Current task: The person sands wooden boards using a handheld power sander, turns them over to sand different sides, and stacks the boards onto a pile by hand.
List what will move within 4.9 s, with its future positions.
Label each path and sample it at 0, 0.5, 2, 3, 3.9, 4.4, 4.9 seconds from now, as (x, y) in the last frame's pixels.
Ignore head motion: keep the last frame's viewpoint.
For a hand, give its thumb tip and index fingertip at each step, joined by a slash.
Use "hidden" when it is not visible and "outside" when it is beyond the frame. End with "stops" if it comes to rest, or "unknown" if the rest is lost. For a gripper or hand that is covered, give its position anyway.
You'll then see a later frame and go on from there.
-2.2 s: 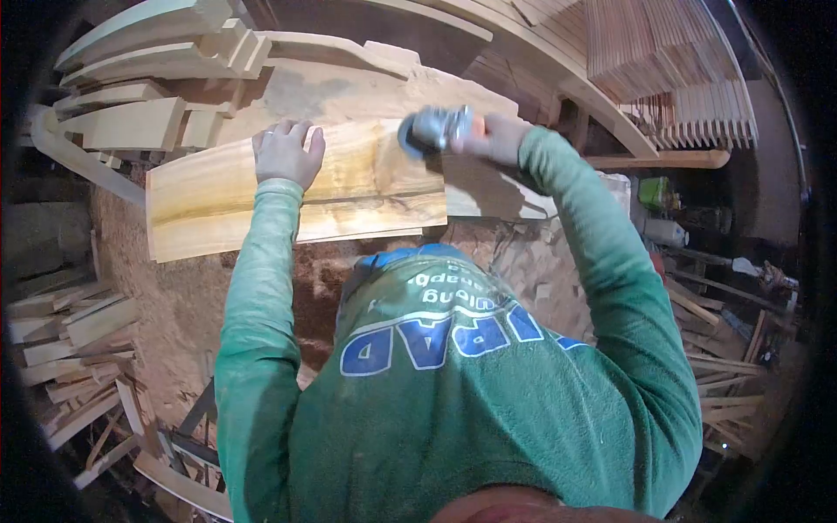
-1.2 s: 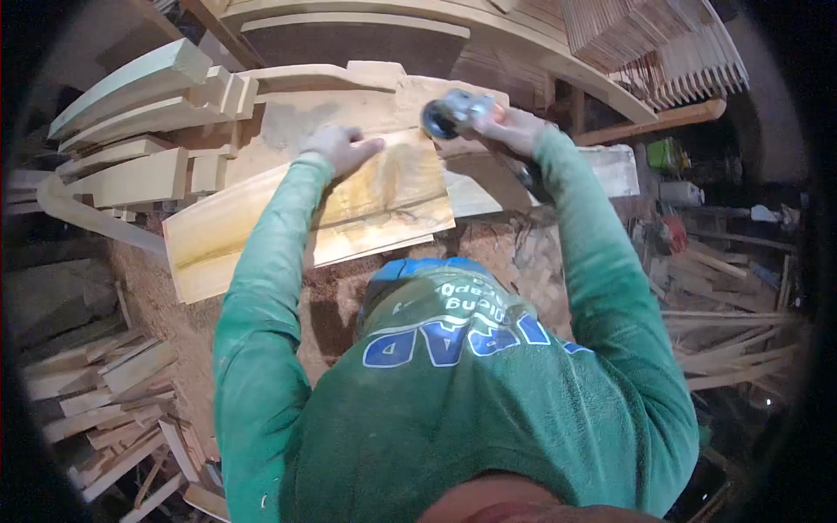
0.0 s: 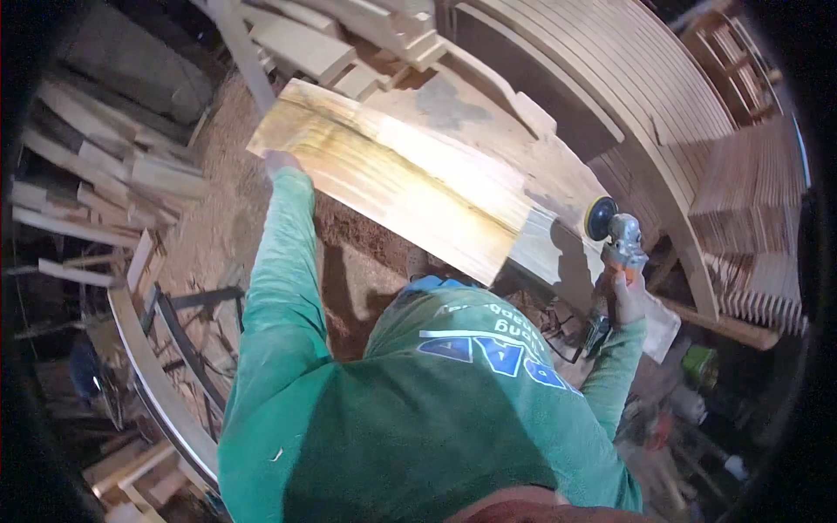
orange and silver power sander: (625, 256) (553, 249) (547, 224) (563, 209) (641, 377) (569, 479) (630, 411)
yellowish wooden boards with dark streak: (392, 177) (398, 187) (416, 185) (423, 180) (454, 200) (453, 206) (498, 183)
left hand: (262, 146)/(276, 151) (419, 164)/(412, 135) (440, 133)/(427, 128) (441, 134)/(431, 133) (439, 238)/(484, 227) (429, 225)/(475, 213) (493, 150)/(481, 117)
right hand: (615, 273)/(612, 260) (550, 272)/(551, 257) (529, 246)/(538, 241) (547, 231)/(557, 217) (627, 373)/(632, 371) (565, 466)/(564, 467) (614, 402)/(622, 400)

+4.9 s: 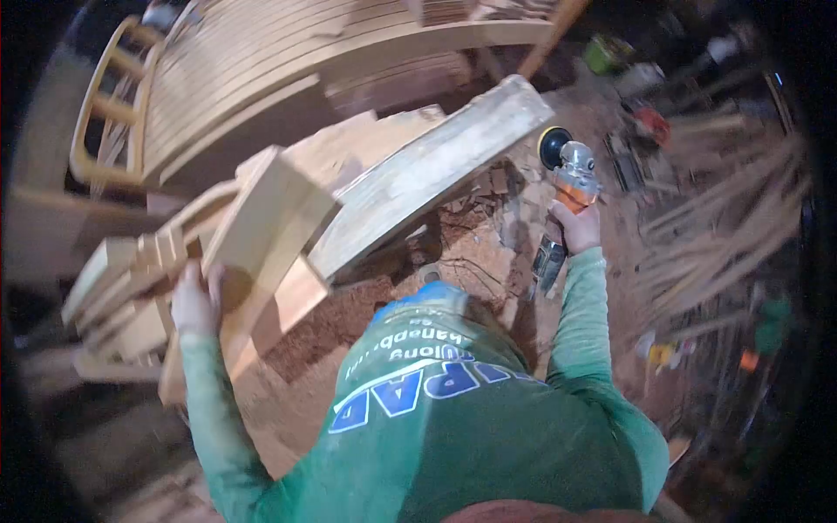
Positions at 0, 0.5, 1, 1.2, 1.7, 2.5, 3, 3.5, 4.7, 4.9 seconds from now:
orange and silver power sander: (575, 186) (380, 235) (314, 241) (283, 195) (299, 214) (305, 257) (327, 137) (427, 119) (293, 193) (329, 228)
yellowish wooden boards with dark streak: (255, 268) (256, 302) (253, 306) (253, 307) (256, 306) (259, 302) (265, 300) (257, 304) (286, 325) (277, 322)
left hand: (220, 269)/(199, 263) (237, 269)/(223, 263) (231, 277)/(220, 275) (230, 277)/(220, 275) (230, 277)/(221, 275) (236, 286)/(224, 282) (264, 355)/(258, 318) (252, 375)/(247, 328) (296, 354)/(273, 328) (293, 358)/(274, 328)
right hand: (552, 205)/(559, 191) (384, 266)/(384, 233) (321, 265)/(331, 243) (285, 218)/(304, 194) (300, 235)/(315, 209) (318, 281)/(320, 256) (320, 163)/(340, 149) (424, 142)/(425, 132) (314, 216)/(321, 200) (351, 236)/(340, 224)

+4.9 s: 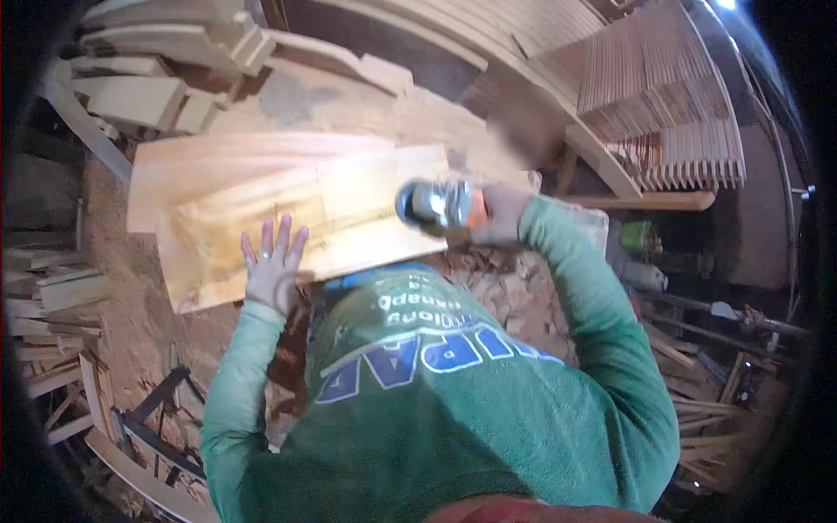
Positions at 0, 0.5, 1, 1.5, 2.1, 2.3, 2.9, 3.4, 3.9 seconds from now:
orange and silver power sander: (456, 205) (574, 194) (377, 173) (154, 200) (80, 241) (84, 244) (171, 195) (334, 138) (490, 126)
yellowish wooden boards with dark streak: (307, 225) (281, 155) (214, 177) (180, 202) (130, 243) (196, 175) (196, 195) (256, 170) (271, 170)
left hand: (289, 271)/(301, 229) (232, 181)/(223, 155) (125, 221)/(121, 199) (140, 228)/(137, 205) (112, 230)/(116, 209) (144, 226)/(147, 208) (144, 228)/(138, 211) (143, 228)/(136, 210) (144, 229)/(137, 204)
right hand: (474, 231)/(465, 210) (556, 210)/(557, 203) (344, 222)/(374, 191) (142, 255)/(174, 204) (78, 280)/(93, 241) (80, 289)/(98, 247) (158, 251)/(183, 188) (299, 195)/(336, 161) (461, 156)/(480, 156)

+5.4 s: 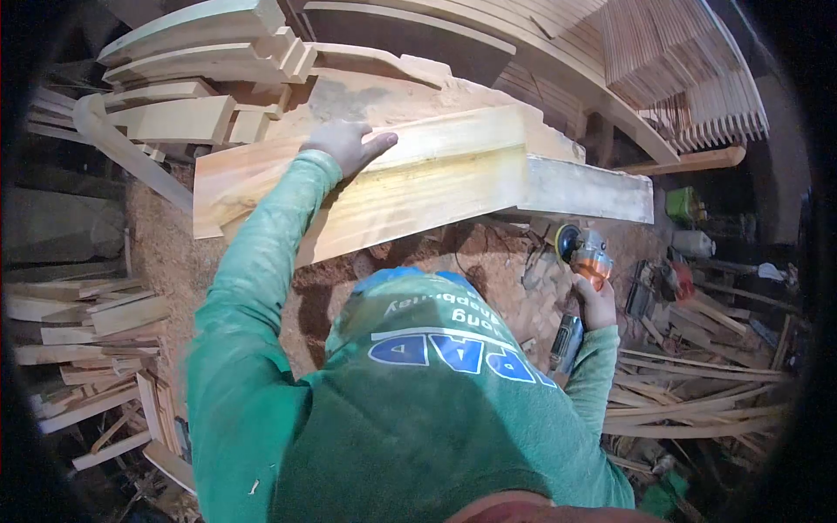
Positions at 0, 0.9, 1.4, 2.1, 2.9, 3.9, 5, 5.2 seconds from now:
orange and silver power sander: (591, 267) (616, 218) (461, 178) (239, 209) (159, 230) (426, 167) (624, 228) (614, 234)
yellowish wooden boards with dark streak: (386, 180) (361, 174) (360, 182) (317, 185) (397, 160) (364, 187) (378, 179) (369, 172)
left hand: (395, 138)/(364, 138) (301, 196)/(290, 174) (210, 225)/(203, 204) (218, 225)/(212, 204) (200, 230)/(196, 195) (218, 225)/(209, 208) (176, 212)/(181, 206) (166, 193)/(173, 191)
right hand: (577, 279)/(580, 267) (599, 238)/(604, 227) (442, 229)/(463, 175) (229, 252)/(251, 195) (156, 268)/(181, 233) (401, 207)/(427, 167) (608, 232)/(609, 225) (599, 245)/(597, 237)

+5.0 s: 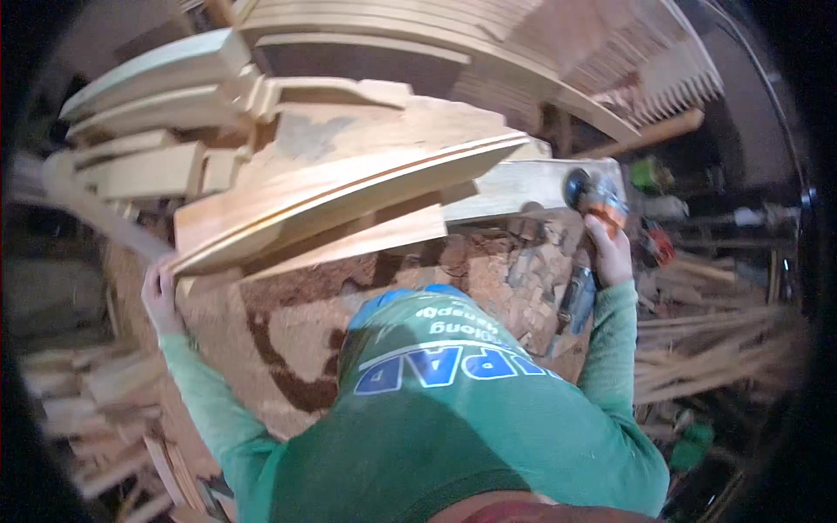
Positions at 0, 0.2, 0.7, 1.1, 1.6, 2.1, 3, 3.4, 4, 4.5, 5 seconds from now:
orange and silver power sander: (604, 212) (592, 219) (604, 211) (595, 207) (583, 202) (551, 193) (543, 181) (551, 180) stops
yellowish wooden boards with dark streak: (360, 207) (351, 201) (390, 195) (390, 195) (390, 195) (390, 195) (389, 182) (396, 184) (397, 187) (400, 181) (390, 179)
left hand: (168, 268)/(170, 262) (156, 250)/(161, 247) (430, 216)/(420, 205) (578, 274)/(567, 283) (577, 264)/(559, 265) (529, 234)/(518, 215) (395, 195)/(377, 164) (391, 192)/(372, 169) (393, 190)/(373, 168) (380, 206)/(365, 175) (347, 217)/(325, 188)
right hand: (592, 219)/(589, 212) (584, 232)/(580, 225) (609, 223)/(610, 214) (606, 214)/(603, 210) (594, 209)/(580, 202) (552, 196)/(543, 198) (547, 166)/(535, 174) (545, 168)/(545, 180) (541, 175)/(543, 197) (551, 170)/(534, 189) (503, 202)/(520, 184)

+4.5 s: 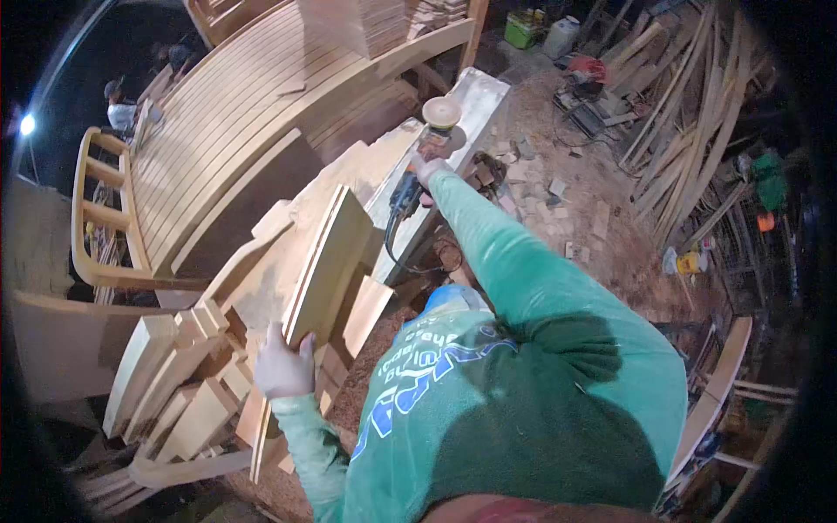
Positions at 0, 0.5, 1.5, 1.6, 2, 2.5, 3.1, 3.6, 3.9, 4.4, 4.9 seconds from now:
orange and silver power sander: (429, 149) (426, 158) (424, 165) stops
yellowish wooden boards with dark streak: (314, 301) (313, 302) outside outside outside outside outside outside outside outside outside
left hand: (311, 339)/(282, 333) (305, 361)/(275, 360) outside unknown
right hand: (413, 153)/(422, 177) (398, 228)/(398, 197) (574, 48)/(506, 32) (582, 13)/outside outside outside outside outside outside outside outside

